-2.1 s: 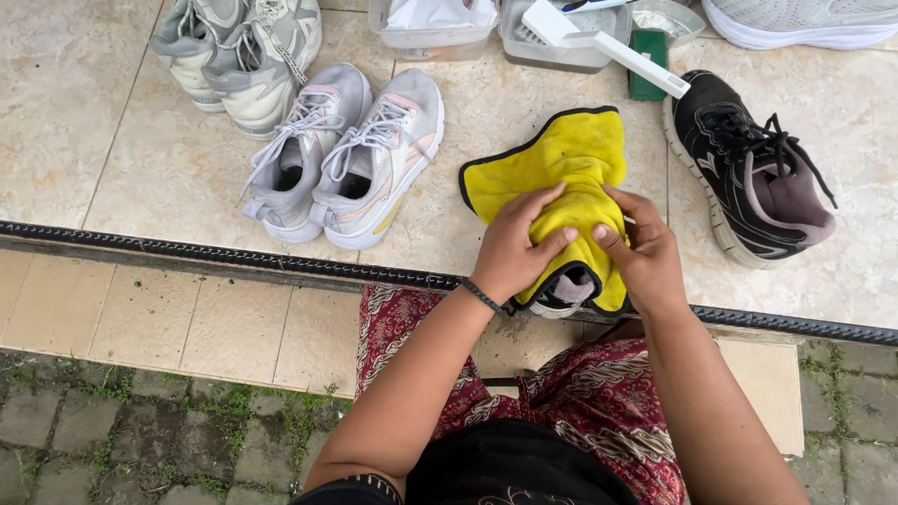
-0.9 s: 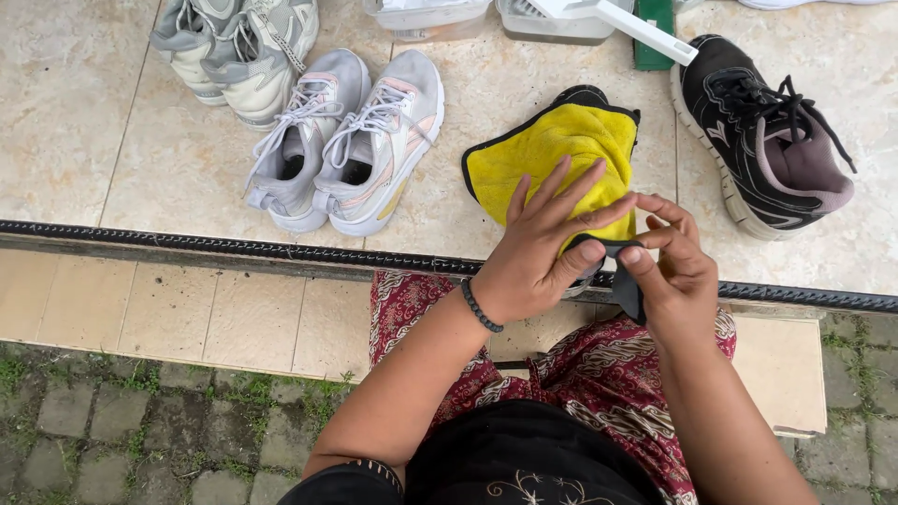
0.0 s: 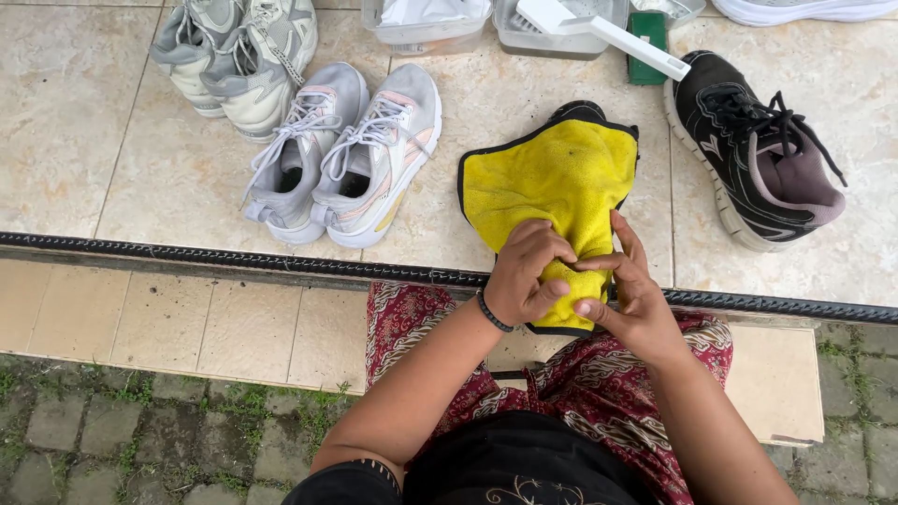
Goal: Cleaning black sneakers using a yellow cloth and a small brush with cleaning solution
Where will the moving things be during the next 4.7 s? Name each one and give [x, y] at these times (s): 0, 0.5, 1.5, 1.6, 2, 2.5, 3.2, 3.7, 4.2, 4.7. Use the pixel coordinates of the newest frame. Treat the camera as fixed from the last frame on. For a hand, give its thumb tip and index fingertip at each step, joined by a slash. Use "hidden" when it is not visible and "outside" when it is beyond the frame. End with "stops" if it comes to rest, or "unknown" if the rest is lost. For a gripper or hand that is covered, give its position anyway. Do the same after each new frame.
yellow and grey cloth: [554, 199] [558, 200] [565, 205] [566, 201] [569, 207] [563, 204] [555, 201] [552, 205] [583, 223] [565, 214]
black sneaker with pink lining: [572, 213] [572, 212] [571, 208] [574, 209] [575, 210] [572, 207] [564, 205] [565, 208] [570, 193] [559, 193]
left hand: [566, 291]/[572, 262] [549, 232]/[533, 202] [557, 228]/[546, 209] [555, 226]/[554, 201] [561, 215]/[548, 200] [559, 207]/[547, 195] [550, 215]/[535, 191] [560, 239]/[517, 208] [582, 221]/[546, 209] [546, 241]/[547, 207]
right hand: [578, 302]/[584, 266] [622, 262]/[594, 242] [593, 235]/[609, 201] [585, 230]/[597, 194] [587, 213]/[598, 205] [584, 206]/[602, 195] [590, 215]/[598, 180] [586, 225]/[620, 197] [621, 209]/[623, 217] [572, 234]/[586, 208]

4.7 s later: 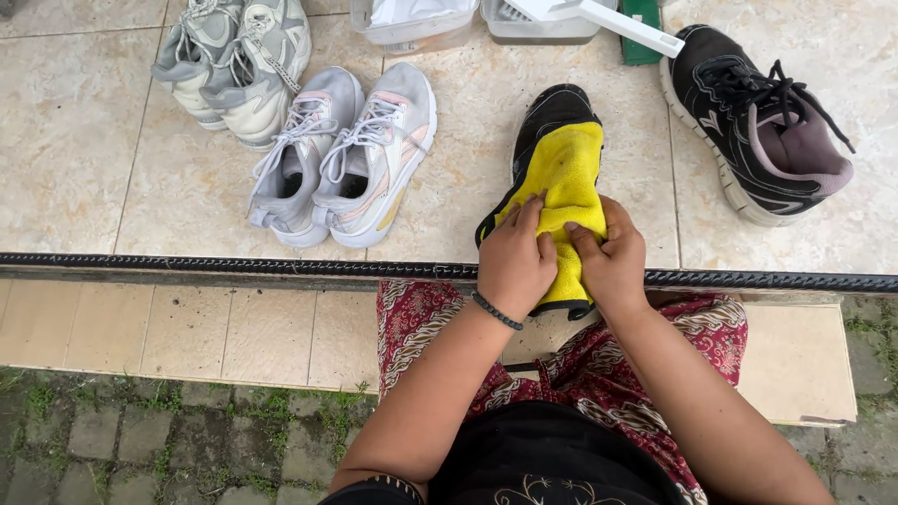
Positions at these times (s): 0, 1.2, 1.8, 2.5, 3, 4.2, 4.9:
yellow and grey cloth: [561, 203] [570, 213] [593, 230] [577, 252] stops
left hand: [543, 231]/[542, 197] [622, 271]/[621, 264] [489, 225]/[486, 183] [504, 217]/[495, 183] [493, 193]/[498, 185] [495, 189]/[492, 189] [483, 190]/[482, 188]
right hand: [569, 223]/[582, 196] [589, 210]/[589, 203] [628, 219]/[633, 197] [579, 229]/[600, 204] stops

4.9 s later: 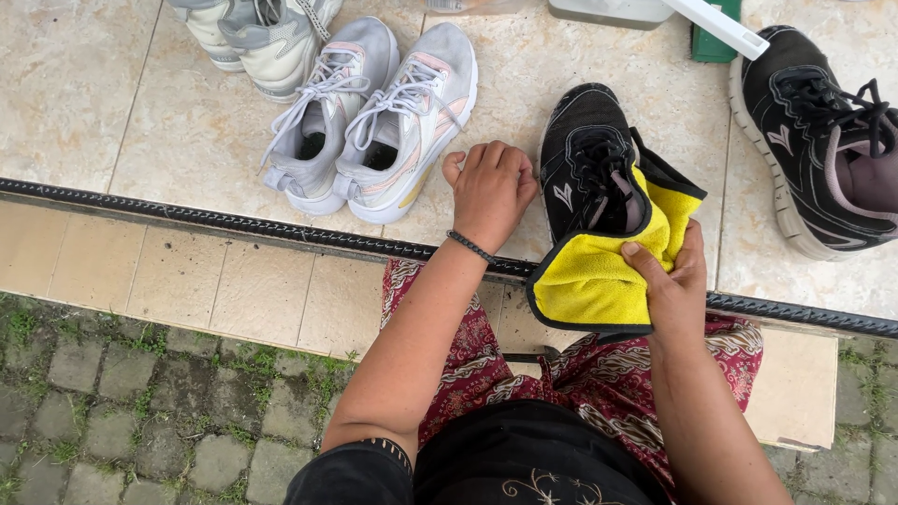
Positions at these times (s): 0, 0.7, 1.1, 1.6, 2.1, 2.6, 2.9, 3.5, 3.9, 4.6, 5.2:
yellow and grey cloth: [615, 264] [617, 263] [665, 210] [671, 246] [692, 262] [847, 288] [785, 280] [668, 235] [676, 224] [629, 283] [790, 230]
black sneaker with pink lining: [591, 187] [592, 188] [596, 180] [596, 180] [590, 198] [562, 218] [536, 194] [590, 212] [580, 211] [575, 201] [584, 211]
left hand: [522, 175]/[522, 173] [569, 211]/[557, 210] [620, 255]/[619, 249] [575, 198]/[567, 209] [660, 189]/[585, 150] [568, 193]/[576, 172] [518, 165]/[531, 133] [602, 205]/[581, 175] [590, 191]/[571, 169] [581, 179]/[569, 159] [597, 243]/[610, 251]
right hand: [629, 238]/[658, 215] [638, 233]/[657, 216] [716, 166]/[718, 135] [770, 238]/[764, 219] [755, 280]/[786, 236] outside [879, 259]/[847, 214] [669, 135]/[669, 111] [707, 129]/[712, 129] [653, 244]/[652, 225] [882, 190]/[880, 166]

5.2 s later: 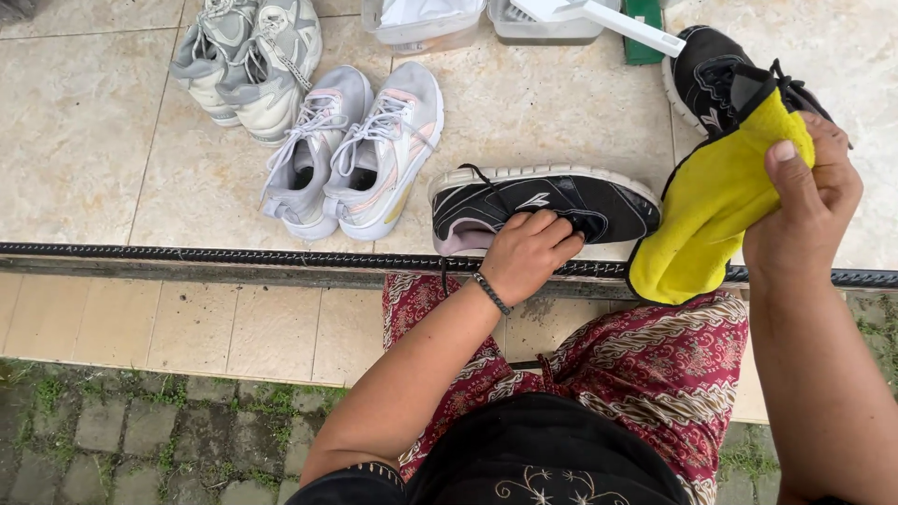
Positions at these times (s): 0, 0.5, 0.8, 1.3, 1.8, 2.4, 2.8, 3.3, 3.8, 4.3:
yellow and grey cloth: [716, 196] [636, 215] [632, 215] [707, 213] [677, 229] [662, 232] [707, 214] [643, 239] [609, 217] [628, 210]
black sneaker with pink lining: [544, 208] [533, 204] [530, 205] [545, 205] [545, 204] [542, 203] [587, 200] [595, 217] [568, 231] [553, 232]
left hand: [564, 236]/[575, 240] [573, 232]/[570, 242] [568, 235]/[570, 243] [547, 238]/[568, 242] [548, 240]/[569, 243] [551, 240]/[568, 242] [573, 224]/[572, 249] [590, 179]/[580, 166] [557, 157]/[567, 165] [553, 175]/[555, 200]
right hand: [776, 150]/[776, 131] [632, 144]/[637, 126] [604, 156]/[620, 136] [745, 169]/[778, 165] [702, 183]/[724, 182] [673, 195]/[697, 192] [735, 184]/[768, 173] [641, 234]/[647, 217] [581, 220]/[581, 200] [646, 152]/[657, 138]

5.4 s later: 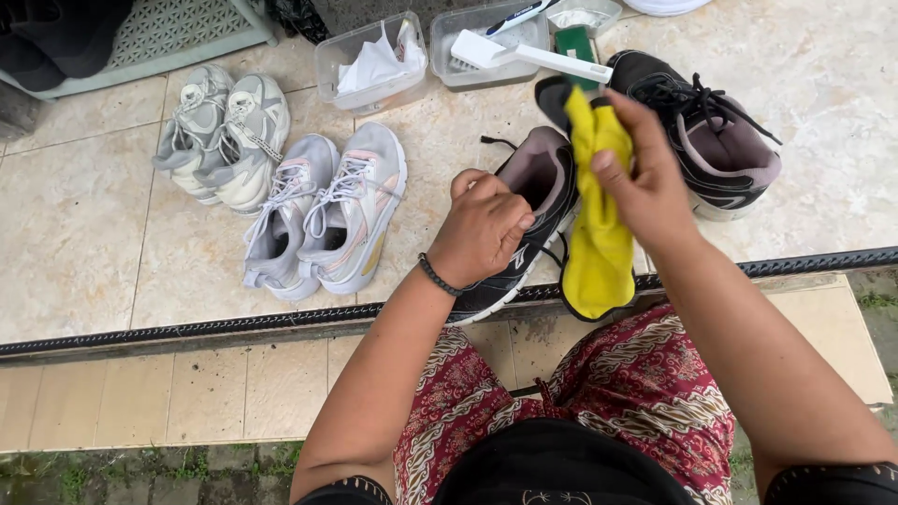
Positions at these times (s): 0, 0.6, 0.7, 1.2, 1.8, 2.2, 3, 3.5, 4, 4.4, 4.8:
yellow and grey cloth: [596, 203] [584, 232] [580, 227] [591, 235] [642, 220] [626, 196] [576, 228] [568, 193] [570, 207] [590, 168] [493, 257]
black sneaker with pink lining: [519, 231] [503, 221] [484, 239] [514, 255] [528, 203] [499, 220] [492, 239] [463, 211] [476, 181] [450, 168] [371, 115]
left hand: [529, 215]/[520, 225] [560, 221]/[543, 201] [564, 229]/[545, 205] [576, 266]/[575, 222] [500, 240]/[515, 204] [480, 199]/[476, 223] [504, 292]/[476, 305] [491, 275]/[452, 282] [517, 236]/[488, 234] [434, 185]/[425, 191] [306, 127]/[321, 162]
right hand: [593, 152]/[602, 99] [576, 152]/[570, 147] [583, 152]/[574, 162] [624, 119]/[603, 163] [738, 110]/[733, 134] [716, 146]/[679, 103] [673, 114]/[616, 126] [626, 98]/[622, 122] [635, 139]/[644, 132] [682, 61]/[705, 36] [525, 260]/[502, 250]

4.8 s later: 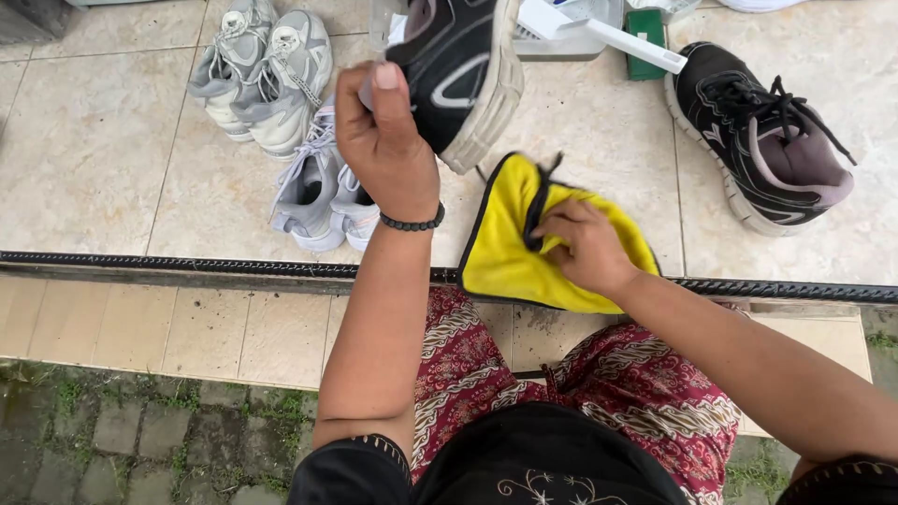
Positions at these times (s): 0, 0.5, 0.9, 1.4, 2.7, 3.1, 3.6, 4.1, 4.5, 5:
yellow and grey cloth: [540, 241] [477, 341] [640, 106] [606, 177] [608, 160] stops
black sneaker with pink lining: [452, 70] [451, 50] [422, 64] [515, 99] [554, 150] [566, 152] [546, 164] [544, 174] stops
blue and white toothbrush: outside outside outside outside outside outside outside outside outside [590, 19]
left hand: [384, 72]/[388, 114] outside [300, 14]/[326, 32] [499, 149]/[479, 157] [514, 215]/[522, 205] [526, 218]/[538, 203] [517, 170]/[512, 152] [534, 163]/[525, 161] [529, 160]/[518, 167] [525, 156]/[515, 164]
right hand: [556, 252]/[535, 237] [475, 276]/[468, 263] [651, 90]/[660, 81] [595, 257]/[598, 232] [602, 198]/[611, 170] [604, 205]/[619, 178] [570, 193]/[585, 159] [622, 35]/[621, 21] [605, 9]/outside [608, 29]/[611, 19]

